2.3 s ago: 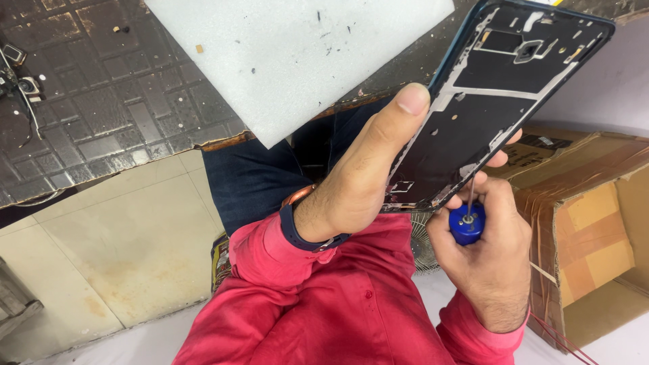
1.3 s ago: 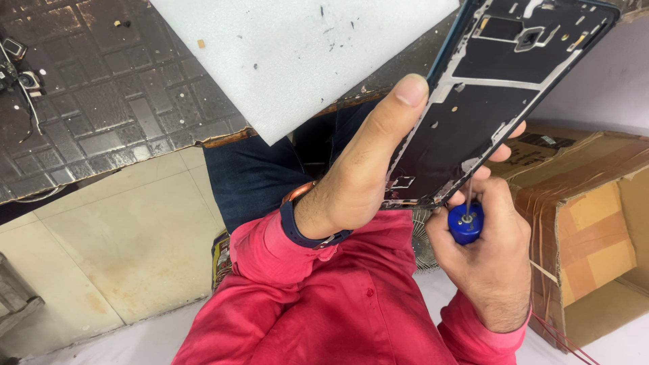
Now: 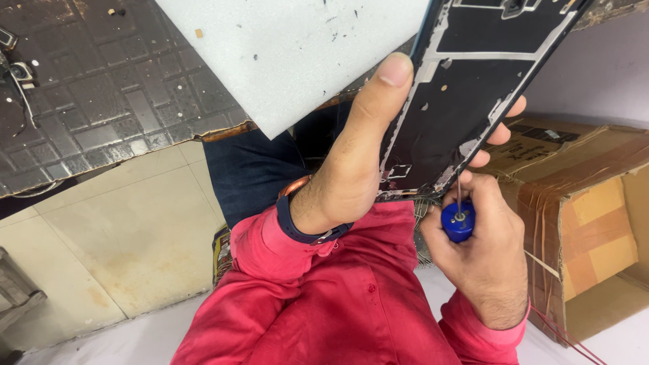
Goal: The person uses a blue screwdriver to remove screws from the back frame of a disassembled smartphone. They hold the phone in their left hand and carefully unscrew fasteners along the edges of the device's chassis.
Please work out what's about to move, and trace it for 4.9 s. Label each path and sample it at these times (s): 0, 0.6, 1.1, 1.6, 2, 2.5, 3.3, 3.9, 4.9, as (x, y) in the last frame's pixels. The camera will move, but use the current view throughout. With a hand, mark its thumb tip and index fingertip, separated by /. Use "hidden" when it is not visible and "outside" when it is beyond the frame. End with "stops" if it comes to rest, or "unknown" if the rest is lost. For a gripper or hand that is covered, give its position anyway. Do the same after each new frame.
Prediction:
black smartphone chassis: (473, 86) (465, 83) (461, 81) (453, 76) (447, 73) (444, 69) (445, 69) (442, 67) (437, 65)
blue motorized screwdriver: (458, 219) (457, 220) (454, 222) (450, 224) (447, 226) (445, 227) (440, 227) stops
left hand: (384, 58)/(489, 91) (377, 57)/(482, 94) (372, 52)/(482, 94) (360, 52)/(473, 86) (353, 47)/(472, 78) (344, 47)/(467, 77) (347, 47)/(475, 69) (345, 48)/(471, 68) (339, 50)/(458, 73)
right hand: (433, 207)/(454, 180) (432, 208)/(455, 185) (428, 210)/(452, 196) (426, 213)/(446, 193) (424, 217)/(443, 188) (421, 217)/(439, 190) stops

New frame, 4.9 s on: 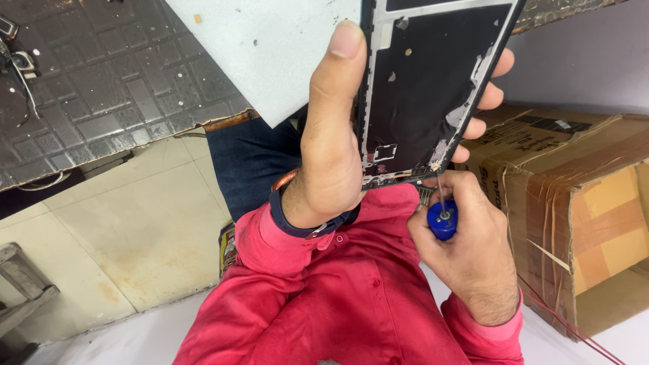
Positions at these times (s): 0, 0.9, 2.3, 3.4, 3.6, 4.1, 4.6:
black smartphone chassis: (436, 49) (438, 44) (435, 48) (455, 96) (471, 128) (473, 131) (464, 128)
blue motorized screwdriver: (442, 218) (444, 217) (449, 213) (473, 223) (476, 222) hidden hidden
left hand: (333, 34)/(460, 58) (333, 30)/(462, 57) (326, 24)/(462, 62) (354, 59)/(490, 90) (379, 83)/(496, 122) (374, 78)/(513, 116) (349, 70)/(518, 104)
right hand: (420, 207)/(439, 180) (422, 206)/(439, 177) (423, 203)/(442, 175) (442, 206)/(472, 173) (450, 215)/(476, 171) (457, 226)/(470, 202) (462, 226)/(465, 208)

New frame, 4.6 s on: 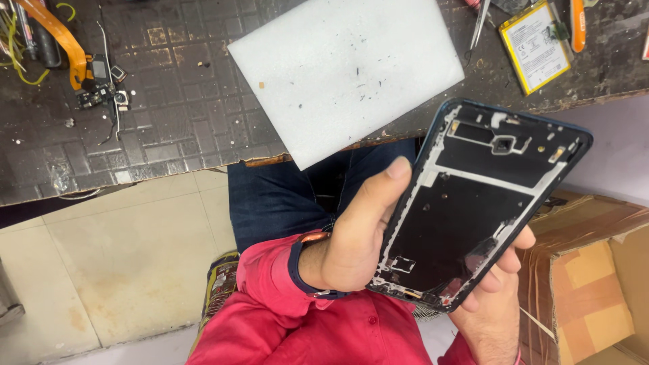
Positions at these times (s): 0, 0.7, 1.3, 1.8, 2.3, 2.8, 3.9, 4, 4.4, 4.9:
black smartphone chassis: (473, 201) (421, 154) (392, 130) (400, 143) hidden hidden hidden hidden hidden hidden
blue motorized screwdriver: hidden (468, 274) (451, 283) (443, 279) (446, 275) (446, 272) (441, 267) (440, 267) (438, 267) (417, 275)
left hand: (394, 151)/(510, 187) (345, 122)/(460, 146) (315, 128)/(430, 120) (319, 150)/(439, 139) unknown
right hand: (455, 277)/(458, 261) (441, 256)/(465, 230) (424, 269)/(445, 244) (416, 266)/(443, 238) (420, 263)/(450, 235) (421, 257)/(449, 231) (417, 256)/(449, 223) (415, 256)/(447, 223) (414, 257)/(443, 224) (395, 269)/(424, 235)

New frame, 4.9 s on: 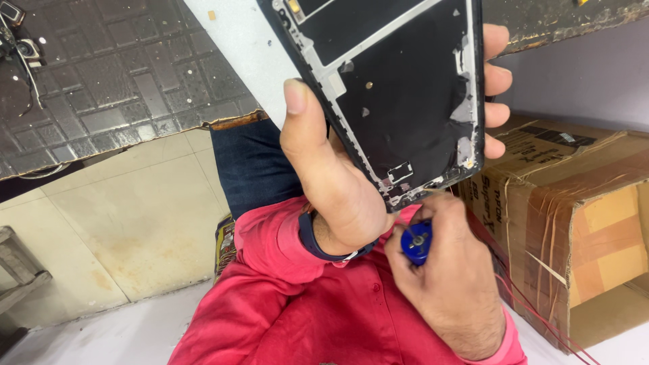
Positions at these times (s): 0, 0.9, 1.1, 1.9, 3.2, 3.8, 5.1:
black smartphone chassis: hidden (425, 81) (438, 68) (414, 46) outside outside outside
blue motorized screwdriver: (418, 242) (521, 239) (486, 240) (425, 228) (452, 200) (476, 224) (457, 209)
right hand: (393, 235)/(427, 195) (468, 206)/(526, 204) (437, 209)/(490, 190) (395, 213)/(431, 189) (424, 206)/(469, 169) (442, 234)/(502, 206) (427, 210)/(469, 164)

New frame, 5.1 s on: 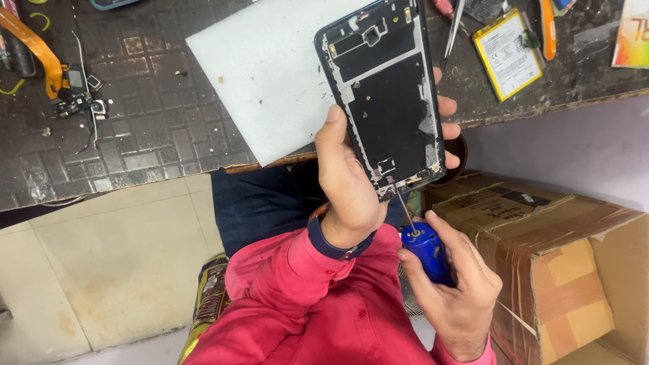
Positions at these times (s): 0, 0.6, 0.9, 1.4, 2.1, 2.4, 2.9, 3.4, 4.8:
black smartphone chassis: (383, 96) (368, 101) (364, 104) (363, 100) (360, 97) (356, 96) stops
blue motorized screwdriver: (425, 247) (417, 250) (422, 247) (416, 249) (410, 249) (413, 247) (411, 245) stops
left hand: (329, 104)/(420, 90) (317, 111)/(402, 92) (314, 113)/(396, 92) (312, 116)/(395, 95) (310, 115)/(391, 92) (307, 115)/(388, 92) (305, 113)/(382, 89) (303, 115)/(381, 90) (306, 115)/(388, 94)
right hand: (402, 248)/(432, 212) (395, 252)/(423, 214) (399, 249)/(429, 210) (394, 250)/(421, 213) (388, 251)/(415, 214) (391, 249)/(416, 211) (388, 247)/(413, 210) (387, 249)/(411, 211) (385, 252)/(409, 214)

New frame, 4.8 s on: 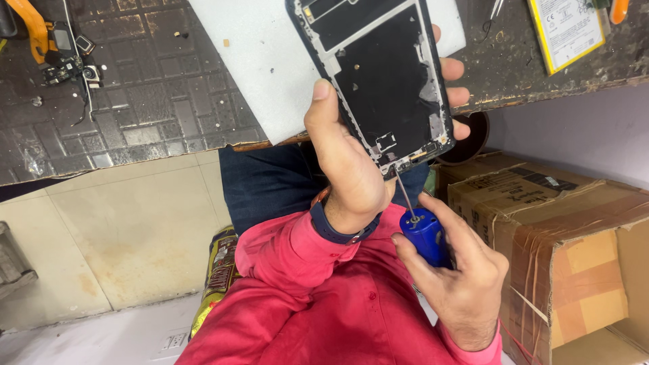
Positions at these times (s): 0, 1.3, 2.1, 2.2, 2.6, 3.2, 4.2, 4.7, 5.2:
black smartphone chassis: (375, 59) (326, 124) (323, 132) (324, 125) (322, 123) (334, 126) (333, 119) (334, 112) (348, 87)
blue motorized screwdriver: (424, 234) (404, 249) (403, 250) (403, 250) (400, 250) (402, 250) (404, 248) (407, 245) (407, 237)
left hand: (316, 79)/(416, 54) (358, 161)/(373, 112) (370, 173)/(371, 118) (373, 167)/(373, 114) (376, 160)/(371, 104) (393, 166)/(386, 111) (398, 163)/(394, 109) (395, 155)/(391, 102) (392, 116)/(395, 78)
right hand: (398, 236)/(428, 196) (389, 250)/(410, 212) (387, 252)/(408, 215) (385, 251)/(407, 215) (384, 251)/(404, 215) (385, 250)/(405, 216) (386, 247)/(406, 215) (386, 242)/(410, 210) (384, 235)/(412, 202)

